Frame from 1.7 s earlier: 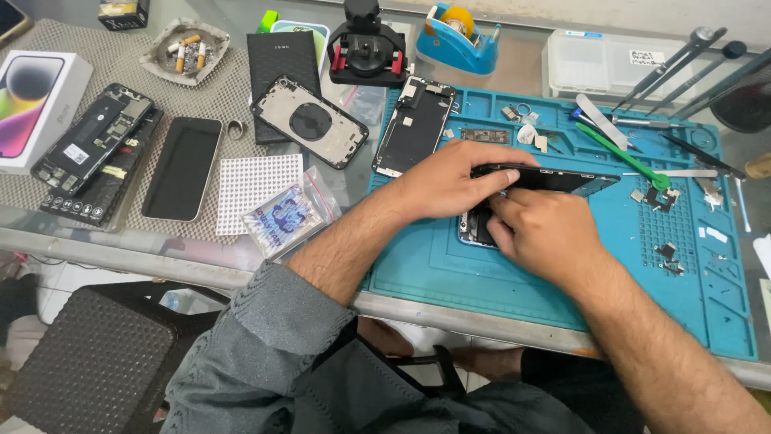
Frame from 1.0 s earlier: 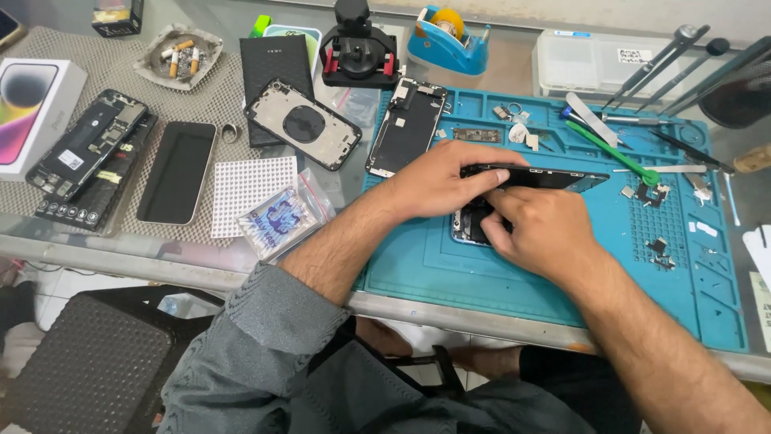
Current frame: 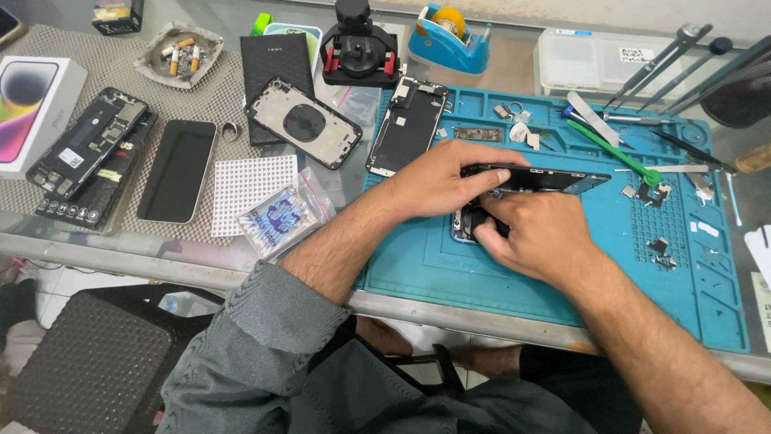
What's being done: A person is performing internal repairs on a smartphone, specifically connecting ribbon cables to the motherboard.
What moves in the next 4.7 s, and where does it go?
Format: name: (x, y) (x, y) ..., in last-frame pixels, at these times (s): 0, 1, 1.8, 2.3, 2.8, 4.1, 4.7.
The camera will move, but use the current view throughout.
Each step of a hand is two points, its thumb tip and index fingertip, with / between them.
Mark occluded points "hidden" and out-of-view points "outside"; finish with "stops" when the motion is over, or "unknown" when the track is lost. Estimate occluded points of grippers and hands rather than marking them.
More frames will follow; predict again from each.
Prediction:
right hand: (488, 224)/(482, 210) (516, 213)/(497, 193) (534, 208)/(523, 198) (529, 215)/(518, 206) stops

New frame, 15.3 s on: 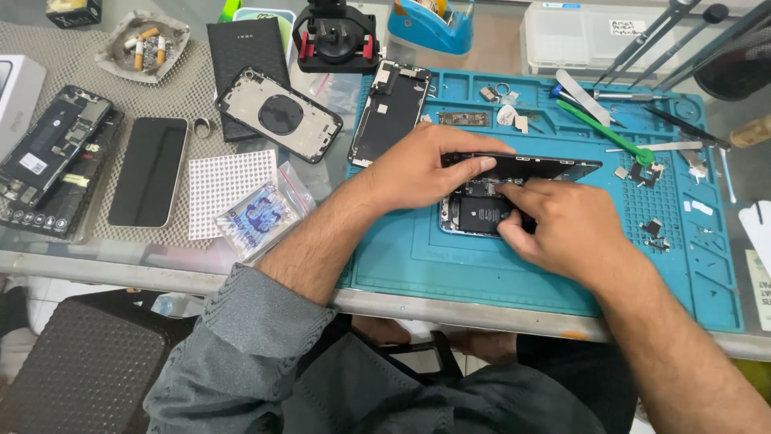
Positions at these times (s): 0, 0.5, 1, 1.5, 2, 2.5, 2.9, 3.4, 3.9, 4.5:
black smartphone display panel: (522, 166) (523, 168) (522, 168) (522, 168) (521, 169) (517, 178) (514, 186) (518, 192) (513, 203) (508, 209)
left hand: (492, 159)/(515, 148) (491, 162)/(513, 152) (489, 164)/(511, 153) (489, 165)/(512, 153) (490, 168)/(512, 156) (489, 179)/(515, 168) (486, 189)/(512, 180) (485, 206)/(499, 196) (473, 230)/(497, 197) (460, 243)/(499, 199)
right hand: (511, 213)/(502, 192) (541, 212)/(532, 201) (523, 222)/(525, 199) (523, 221)/(523, 198) (585, 173)/(608, 141) (558, 186)/(569, 170) (558, 195)/(567, 185) (553, 214)/(564, 195) (552, 234)/(565, 217) (541, 250)/(540, 186)

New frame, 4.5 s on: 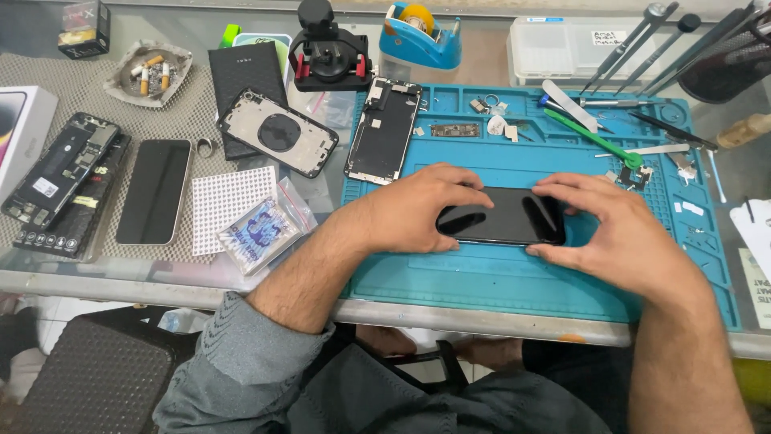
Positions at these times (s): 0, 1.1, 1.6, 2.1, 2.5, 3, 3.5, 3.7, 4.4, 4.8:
left hand: (455, 250)/(491, 206) (460, 247)/(464, 191) (470, 217)/(464, 185) (472, 218)/(466, 185) (459, 248)/(464, 185) (463, 253)/(469, 182) (464, 253)/(473, 186) (462, 253)/(469, 186) stops
right hand: (534, 254)/(530, 193) (527, 254)/(518, 187) (537, 231)/(527, 182) (537, 228)/(531, 181) (521, 258)/(523, 182) (530, 229)/(545, 170) (724, 273)/(752, 262) (675, 357)/(687, 354) (624, 228)/(633, 235) (580, 173)/(567, 177)

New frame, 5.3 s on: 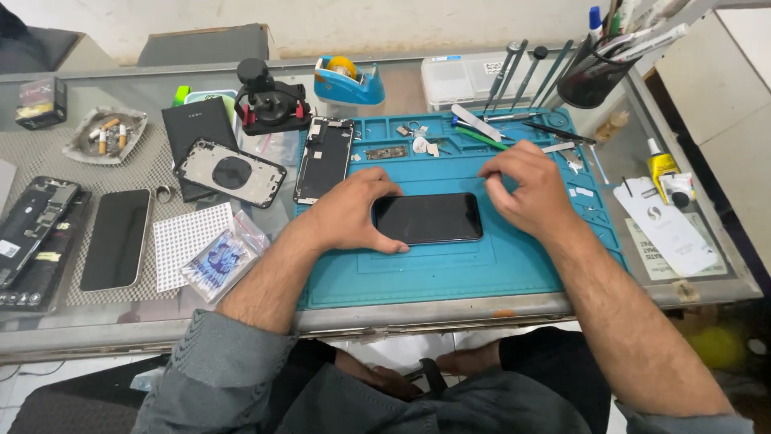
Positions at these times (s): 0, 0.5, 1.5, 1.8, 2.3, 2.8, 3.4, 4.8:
black smartphone display panel: (426, 218) (427, 218) (426, 218) (416, 217) (412, 220) stops
right hand: (493, 169)/(479, 176) (489, 172)/(475, 177) (432, 253)/(429, 193) (409, 251)/(398, 196) (407, 255)/(396, 196) (409, 250)/(389, 191) (408, 251)/(391, 194) (404, 253)/(394, 196)

